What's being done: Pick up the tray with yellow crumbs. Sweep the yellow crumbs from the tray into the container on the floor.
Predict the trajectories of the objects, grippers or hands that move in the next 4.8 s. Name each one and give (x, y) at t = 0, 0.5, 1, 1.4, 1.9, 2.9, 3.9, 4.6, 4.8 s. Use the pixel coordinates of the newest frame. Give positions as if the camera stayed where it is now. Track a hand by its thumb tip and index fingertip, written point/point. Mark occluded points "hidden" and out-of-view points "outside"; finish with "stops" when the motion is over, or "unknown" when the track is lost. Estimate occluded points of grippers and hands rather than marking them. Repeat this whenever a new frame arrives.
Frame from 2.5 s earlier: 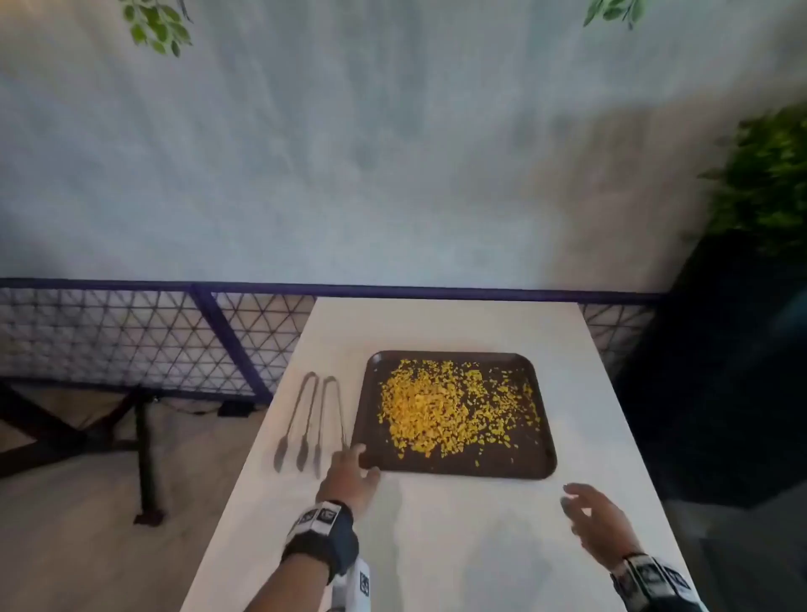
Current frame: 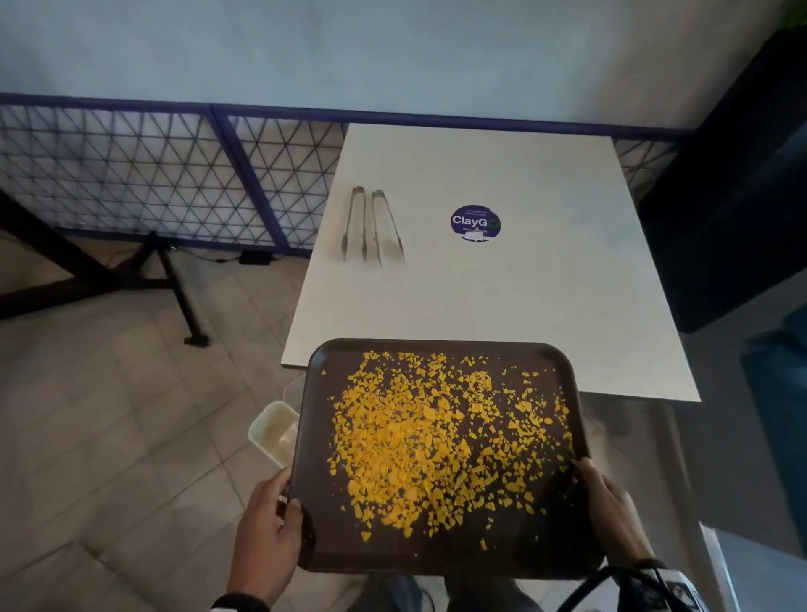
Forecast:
brown plastic tray: (444, 454) (399, 517) (386, 511) (379, 459) (378, 441) (389, 437) stops
yellow crumbs: (422, 444) (380, 506) (373, 502) (366, 451) (367, 434) (373, 425) (364, 431) (356, 430) (356, 427)
left hand: (294, 502)/(298, 467) (251, 581)/(259, 542) (263, 563)/(263, 538) (284, 489)/(283, 472) (298, 457)/(299, 445) (362, 487)/(362, 460) (393, 486)/(395, 465) (386, 478)/(385, 450) (405, 500)/(406, 471)
right hand: (581, 460)/(564, 477) (532, 519)/(516, 531) (497, 511)/(483, 525) (460, 464)/(451, 474) (442, 444)/(435, 454) stops

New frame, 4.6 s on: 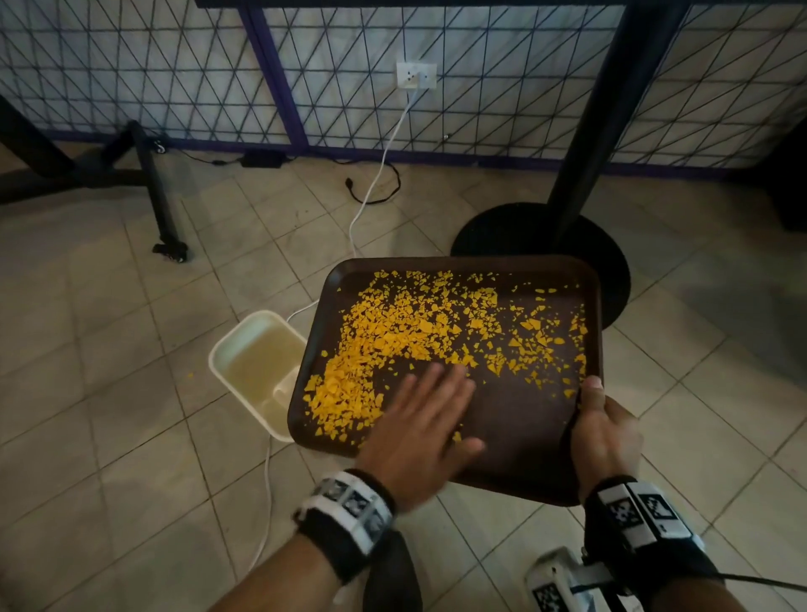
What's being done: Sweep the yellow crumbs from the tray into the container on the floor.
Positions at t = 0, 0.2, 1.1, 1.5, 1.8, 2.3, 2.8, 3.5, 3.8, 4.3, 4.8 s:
yellow crumbs: (406, 336) (405, 335) (401, 332) (389, 338) (391, 336) (388, 344) (379, 353) (376, 353) (388, 350) (380, 346) (370, 362)
left hand: (478, 441)/(468, 385) (518, 496)/(513, 433) (467, 401)/(452, 352) (577, 415)/(580, 368) (461, 385)/(445, 340) (534, 382)/(528, 335) (573, 364)/(571, 321) (572, 339)/(565, 294) (556, 425)/(560, 374) (506, 346)/(483, 298) (562, 332)/(535, 284)

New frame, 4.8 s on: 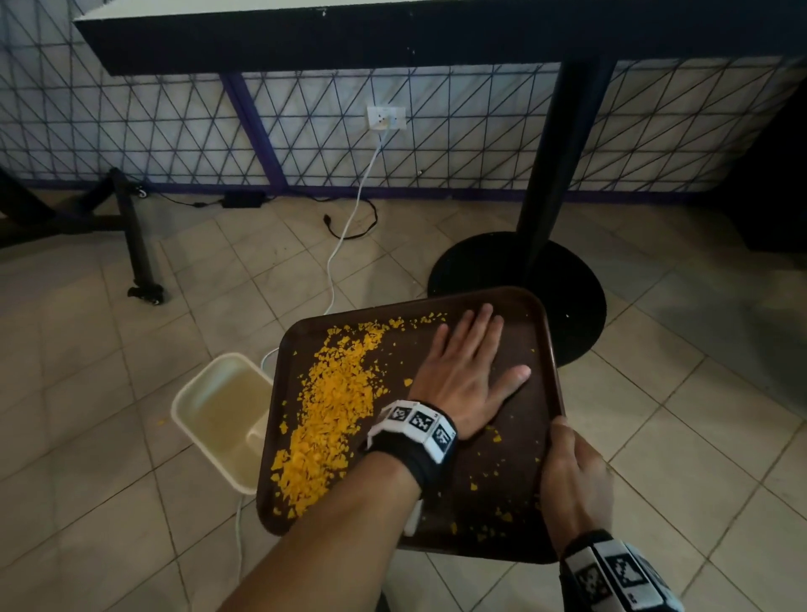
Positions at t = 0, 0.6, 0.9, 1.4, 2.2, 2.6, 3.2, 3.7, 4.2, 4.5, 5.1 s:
brown plastic tray: (414, 423) (407, 423) (409, 418) (405, 419) (406, 414) (408, 416) (406, 421) (396, 422) (401, 415) (402, 404) (396, 401)
yellow crumbs: (328, 406) (323, 411) (325, 410) (323, 411) (323, 409) (325, 412) (324, 421) (315, 425) (315, 407) (317, 401) (310, 397)
left hand: (520, 367)/(495, 317) (512, 394)/(499, 344) (484, 495)/(484, 429) (532, 492)/(539, 433) (428, 564)/(433, 500) (520, 518)/(511, 447) (518, 454)/(517, 401) (493, 426)/(476, 370) (432, 405)/(409, 357) (486, 469)/(475, 410) (466, 475)/(465, 422)
right hand: (565, 413)/(535, 428) (561, 413)/(531, 433) (565, 411)/(535, 433) (559, 415)/(527, 427) (562, 409)/(528, 428) (556, 410)/(526, 427) (552, 410)/(522, 423) (547, 411)/(518, 428) (551, 406)/(522, 432) (551, 403)/(518, 417) (535, 402)/(509, 413)

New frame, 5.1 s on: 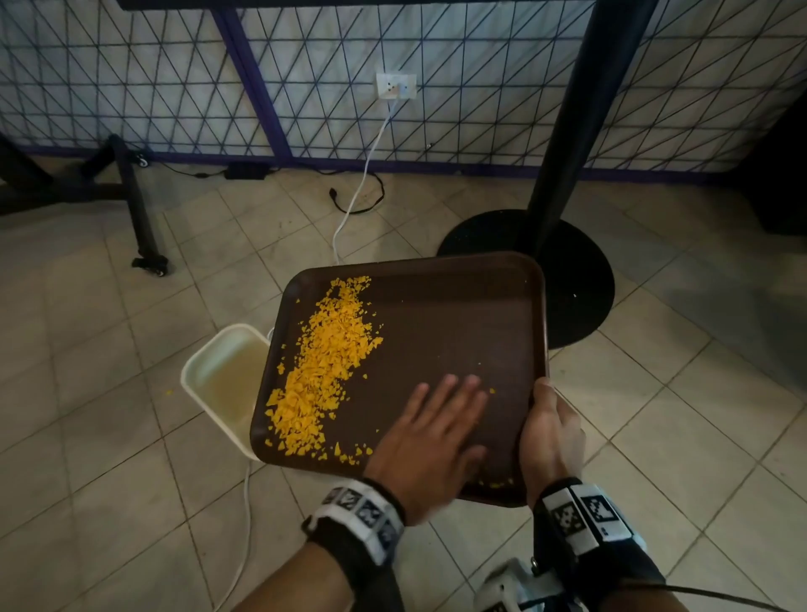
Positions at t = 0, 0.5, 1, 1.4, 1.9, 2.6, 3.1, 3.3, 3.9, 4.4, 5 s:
brown plastic tray: (407, 372) (397, 363) (385, 359) (377, 360) (373, 357) (366, 361) (366, 362) (365, 363) (365, 363) (367, 359) (365, 356)
yellow crumbs: (322, 366) (309, 348) (297, 350) (290, 354) (290, 351) (285, 350) (283, 355) (285, 345) (284, 330) (293, 309) (298, 378)
left hand: (476, 445)/(475, 394) (445, 470)/(447, 421) (464, 501)/(470, 446) (392, 476)/(398, 428) (326, 464)/(335, 426) (299, 454)/(305, 418) (378, 420)/(373, 379) (335, 411)/(322, 373) (339, 366)/(326, 331) (322, 327)/(311, 303) (308, 309)/(298, 290)
right hand: (548, 374)/(520, 386) (527, 369)/(503, 377) (500, 362)/(481, 369) (492, 360)/(474, 365) (485, 360)/(468, 363) (475, 359)/(461, 364) (472, 361)/(460, 365) (473, 362)/(459, 364) (474, 366)/(453, 371) (476, 366)/(451, 369) (472, 365)/(445, 381)

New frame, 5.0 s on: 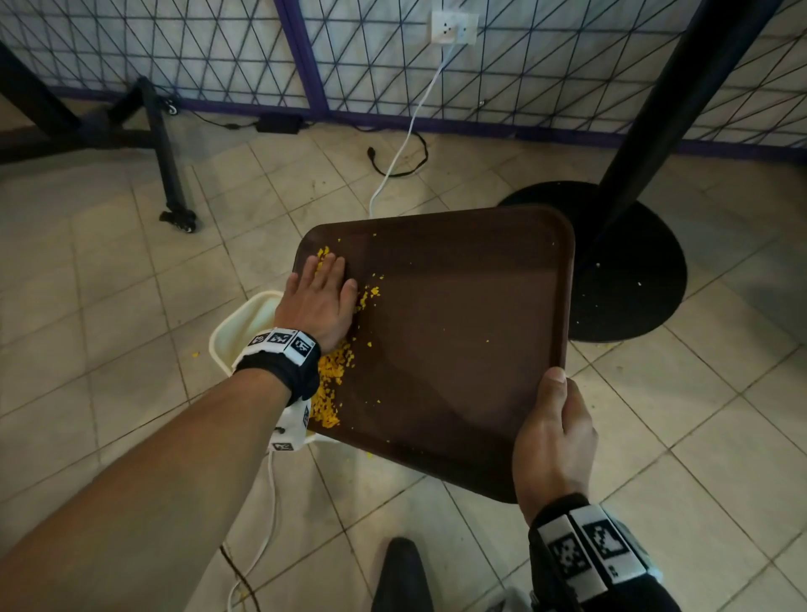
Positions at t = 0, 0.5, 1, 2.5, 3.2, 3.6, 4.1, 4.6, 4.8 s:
yellow crumbs: (337, 357) (327, 351) (325, 355) (333, 359) (331, 356) (334, 366) (312, 323) (326, 368) (328, 354)
left hand: (352, 280)/(340, 258) (326, 294)/(314, 280) (335, 290)/(317, 273) (349, 303)/(332, 276) (351, 258)/(333, 236) (353, 284)/(335, 262) (359, 349)/(341, 313) (327, 319)/(312, 295) (321, 353)/(308, 329)
right hand: (563, 366)/(525, 382) (563, 367)/(527, 380) (563, 367)/(527, 371) (569, 362)/(542, 362) (573, 362)/(544, 368) (571, 364)/(539, 368) (570, 365)/(535, 369) stops

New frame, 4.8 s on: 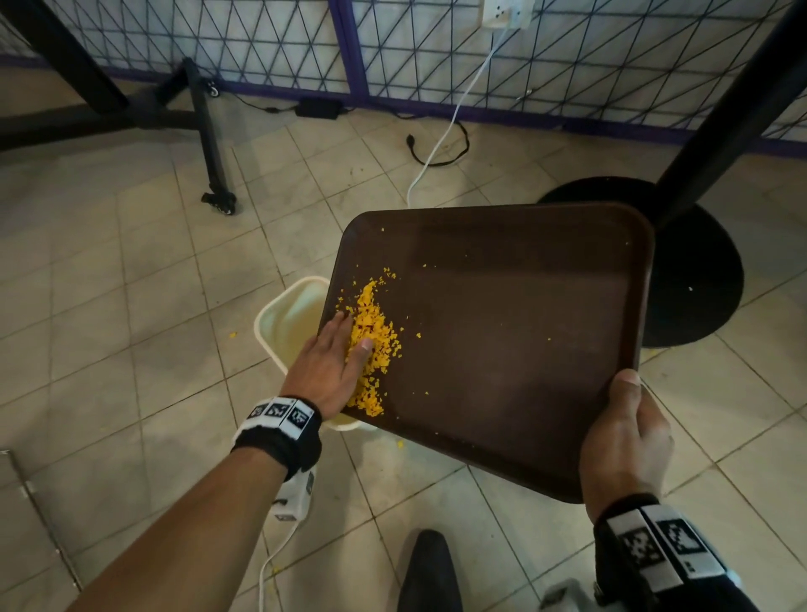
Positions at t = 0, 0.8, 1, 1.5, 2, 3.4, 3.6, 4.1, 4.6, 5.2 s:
brown plastic tray: (490, 339) (488, 338) (486, 334) (484, 332) (486, 328) (491, 324) (488, 322) (482, 319) (498, 314) (497, 312)
yellow crumbs: (373, 343) (372, 339) (369, 356) (374, 343) (377, 350) (376, 340) (370, 340) (364, 358) (373, 326) (363, 340)
left hand: (368, 341)/(352, 316) (366, 365)/(348, 337) (368, 304)/(349, 278) (369, 353)/(351, 330) (413, 248)/(386, 219) (376, 340)/(352, 312) (368, 374)/(346, 345) (364, 301)/(351, 274) (396, 389)/(391, 343) (361, 401)/(350, 375)
right hand: (639, 370)/(594, 371) (642, 370)/(601, 373) (642, 368)/(594, 383) (637, 365)/(594, 384) (639, 363)/(600, 379) (644, 364)/(603, 374) (640, 362)/(598, 373) (635, 362)/(591, 371) (648, 360)/(605, 364) (650, 359)/(603, 365)

